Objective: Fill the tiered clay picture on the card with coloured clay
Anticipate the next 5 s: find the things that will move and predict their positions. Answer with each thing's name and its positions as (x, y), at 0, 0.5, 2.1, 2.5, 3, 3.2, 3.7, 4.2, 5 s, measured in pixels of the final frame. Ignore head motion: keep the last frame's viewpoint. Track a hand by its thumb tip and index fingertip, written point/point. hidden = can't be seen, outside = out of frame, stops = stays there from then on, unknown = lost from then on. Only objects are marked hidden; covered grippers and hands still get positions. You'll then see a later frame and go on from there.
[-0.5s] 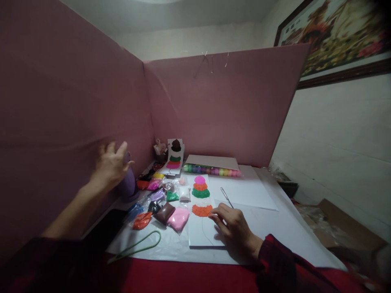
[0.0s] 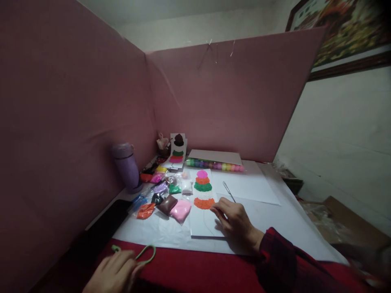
white card with tiered clay picture: (205, 202) (205, 202) (204, 198) (210, 200) (212, 198) stops
small pale pink clay piece: hidden hidden hidden hidden hidden (204, 186) (214, 196) stops
right hand: (214, 209)/(213, 213) (217, 204)/(211, 194) (219, 199)/(217, 200) (228, 201)/(227, 205) (240, 194)/(237, 197) (235, 190)/(234, 192) (218, 201)/(214, 200) (220, 195)/(220, 197) (219, 196)/(220, 199)

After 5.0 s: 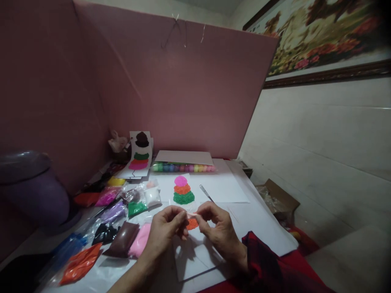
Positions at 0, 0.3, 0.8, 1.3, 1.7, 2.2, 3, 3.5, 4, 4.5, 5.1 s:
left hand: (190, 211)/(187, 217) (190, 212)/(189, 206) (193, 212)/(192, 221) (193, 219)/(191, 220) (192, 215)/(191, 213) (197, 222)/(196, 221) (194, 217)/(193, 213) (193, 216)/(190, 224) (189, 212)/(186, 207) (193, 215)/(194, 217) (196, 219)/(190, 223)
right hand: (196, 216)/(198, 219) (196, 214)/(195, 213) (194, 224)/(192, 222) (194, 222)/(195, 223) (196, 214)/(195, 213) (194, 218)/(192, 220) (193, 226)/(190, 218) (194, 225)/(192, 224) (197, 212)/(198, 215) (195, 223)/(193, 218) (195, 228)/(192, 222)

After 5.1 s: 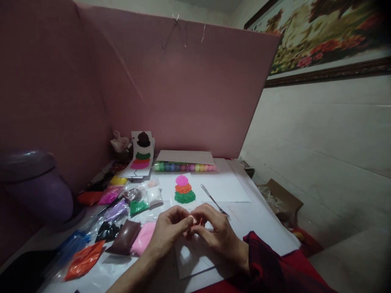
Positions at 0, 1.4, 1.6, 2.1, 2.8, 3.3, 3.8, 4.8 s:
left hand: (197, 218)/(191, 221) (195, 216)/(194, 218) (194, 215)/(192, 219) (192, 213)/(190, 211) (195, 216)/(192, 221) (195, 215)/(194, 221) (196, 216)/(192, 217) (198, 218)/(197, 218)
right hand: (195, 226)/(192, 221) (195, 221)/(195, 222) (195, 222)/(195, 223) (198, 215)/(197, 216) (197, 224)/(192, 211) (196, 223)/(194, 222) (195, 220)/(195, 222) (195, 225)/(190, 219)

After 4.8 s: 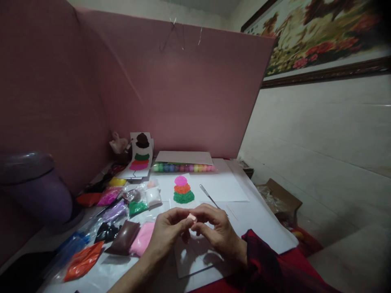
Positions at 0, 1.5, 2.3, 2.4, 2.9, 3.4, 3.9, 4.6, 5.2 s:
left hand: (196, 217)/(195, 217) (193, 214)/(192, 216) (190, 212)/(189, 213) (191, 212)/(190, 213) (197, 220)/(196, 216) (194, 218)/(193, 221) (190, 214)/(190, 217) (194, 217)/(193, 220) (187, 211)/(185, 210)
right hand: (193, 224)/(188, 218) (196, 220)/(193, 221) (196, 210)/(198, 214) (197, 208)/(199, 211) (193, 221)/(190, 218) (192, 232)/(191, 224) (195, 224)/(193, 227) (194, 225)/(193, 221) (199, 210)/(201, 212)

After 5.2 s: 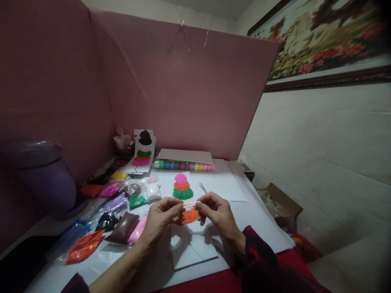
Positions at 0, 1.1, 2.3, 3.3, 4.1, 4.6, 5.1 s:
left hand: (186, 204)/(184, 204) (191, 211)/(190, 210) (193, 211)/(192, 214) (191, 210)/(190, 204) (193, 212)/(189, 216) (190, 210)/(189, 207) (189, 205)/(192, 210)
right hand: (197, 203)/(199, 206) (193, 215)/(192, 215) (192, 218)/(191, 213) (194, 208)/(194, 207) (191, 218)/(191, 219) (195, 207)/(195, 209) (192, 215)/(190, 210)

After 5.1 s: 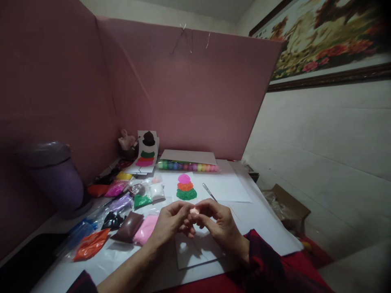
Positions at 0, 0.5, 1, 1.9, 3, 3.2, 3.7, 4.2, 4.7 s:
left hand: (193, 204)/(196, 210) (194, 209)/(194, 213) (192, 207)/(190, 206) (197, 211)/(193, 215) (198, 211)/(194, 212) (196, 210)/(192, 211) stops
right hand: (196, 215)/(195, 210) (197, 216)/(196, 218) (199, 206)/(201, 205) (195, 214)/(196, 216) (196, 217)/(195, 217) (199, 208)/(201, 211) (194, 218)/(194, 211) (195, 216)/(194, 209) (196, 213)/(200, 214)

